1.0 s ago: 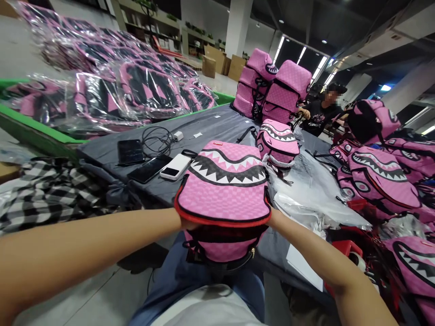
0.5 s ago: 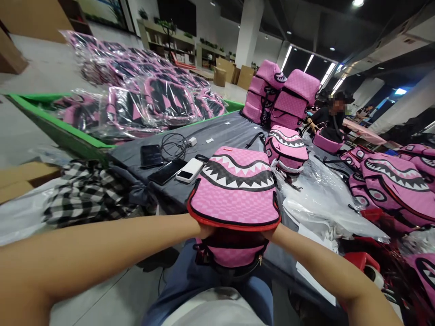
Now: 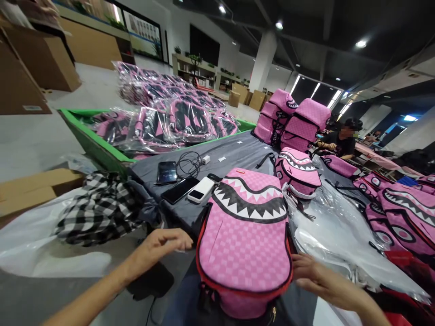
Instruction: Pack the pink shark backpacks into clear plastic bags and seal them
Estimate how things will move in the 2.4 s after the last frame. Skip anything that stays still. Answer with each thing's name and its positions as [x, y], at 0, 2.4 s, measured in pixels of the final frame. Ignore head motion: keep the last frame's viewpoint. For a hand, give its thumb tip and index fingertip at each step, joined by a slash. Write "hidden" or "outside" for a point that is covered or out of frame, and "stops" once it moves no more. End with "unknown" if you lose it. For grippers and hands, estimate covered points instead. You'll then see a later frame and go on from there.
pink shark backpack: [246, 235] [267, 243]
left hand: [191, 243]/[190, 248] [262, 291]/[260, 297]
right hand: [296, 277]/[289, 280] [309, 228]/[304, 232]

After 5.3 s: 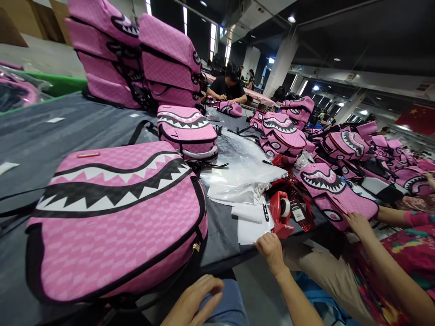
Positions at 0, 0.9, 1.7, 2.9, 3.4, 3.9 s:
pink shark backpack: [119, 222] [119, 222] [119, 222] [119, 222] [125, 218] [109, 212]
white wrapping paper sheet: [253, 231] outside outside [146, 299] [162, 292] [122, 297]
left hand: [218, 297]/[223, 293] outside/[134, 320] [147, 302]/[155, 294] [146, 309]/[155, 293] [145, 303]/[149, 297] [99, 303]/[117, 278]
right hand: [259, 238]/[260, 246] [174, 293]/[177, 289] [176, 284]/[159, 286] [189, 272]/[179, 263] [191, 266]/[195, 262] [172, 260]/[178, 242]

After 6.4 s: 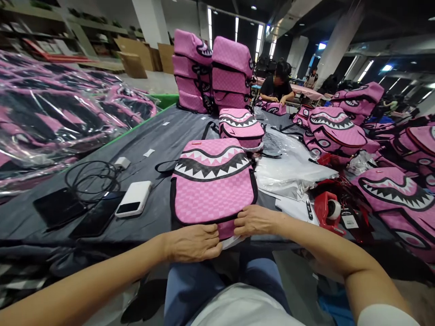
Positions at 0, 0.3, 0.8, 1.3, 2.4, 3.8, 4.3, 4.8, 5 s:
pink shark backpack: [213, 186] [213, 185] [214, 187] [214, 188] [215, 185] [216, 191] [218, 186] [223, 189] [225, 189]
white wrapping paper sheet: [230, 242] [231, 245] [225, 247] [242, 236] [246, 227] [224, 241] [244, 239] [255, 227] [254, 230]
right hand: [236, 238]/[239, 232] [237, 235]/[236, 235] [237, 236]/[238, 237] [247, 238]/[246, 236] [245, 236]/[245, 232] [236, 240]/[242, 240] [242, 237]/[244, 233] [357, 237]/[352, 237] [343, 227]/[337, 232]

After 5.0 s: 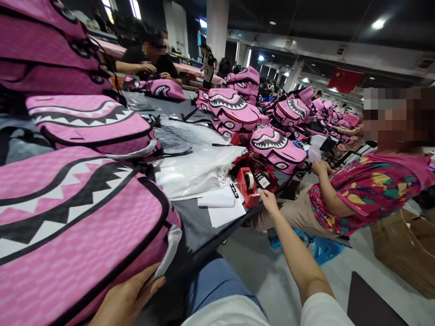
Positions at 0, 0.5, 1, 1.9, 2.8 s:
pink shark backpack: [78, 235] [69, 241] [55, 240] [59, 241] [59, 242]
white wrapping paper sheet: [169, 252] [169, 252] [161, 261] [166, 255] [164, 257]
left hand: [164, 278]/[168, 267] [151, 284]/[157, 276] [171, 288]/[161, 287] [160, 279]/[166, 276] [148, 295]/[153, 271]
right hand: [258, 188]/[257, 194] [259, 193]/[260, 200] [170, 271]/[175, 277] unknown

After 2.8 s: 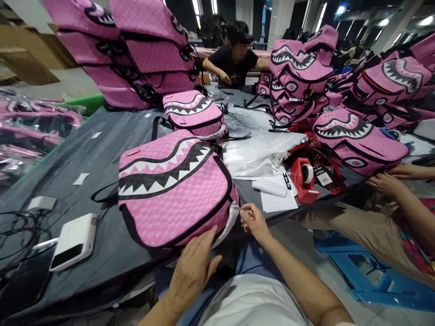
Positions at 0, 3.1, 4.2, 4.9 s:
white wrapping paper sheet: [279, 201] [265, 196] [228, 267] [221, 266]
left hand: [217, 248]/[221, 232] [236, 261]/[249, 251] [238, 249]/[232, 248] [209, 247]/[210, 245]
right hand: [238, 211]/[240, 211] [269, 198]/[270, 201] [238, 244]/[237, 227] unknown

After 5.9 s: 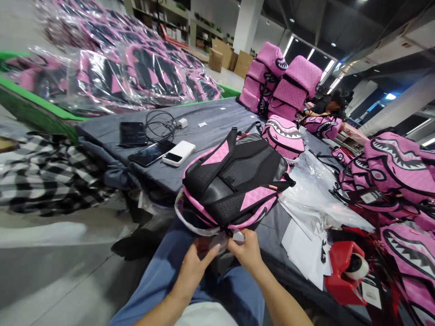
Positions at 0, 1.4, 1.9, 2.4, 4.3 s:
left hand: [219, 245]/[216, 242] [223, 235]/[221, 236] [221, 239]/[220, 241] [227, 237]/[223, 237] unknown
right hand: [230, 242]/[235, 247] [238, 233]/[234, 233] [220, 241]/[217, 239] [228, 244]/[225, 240] [361, 290]/[354, 292]

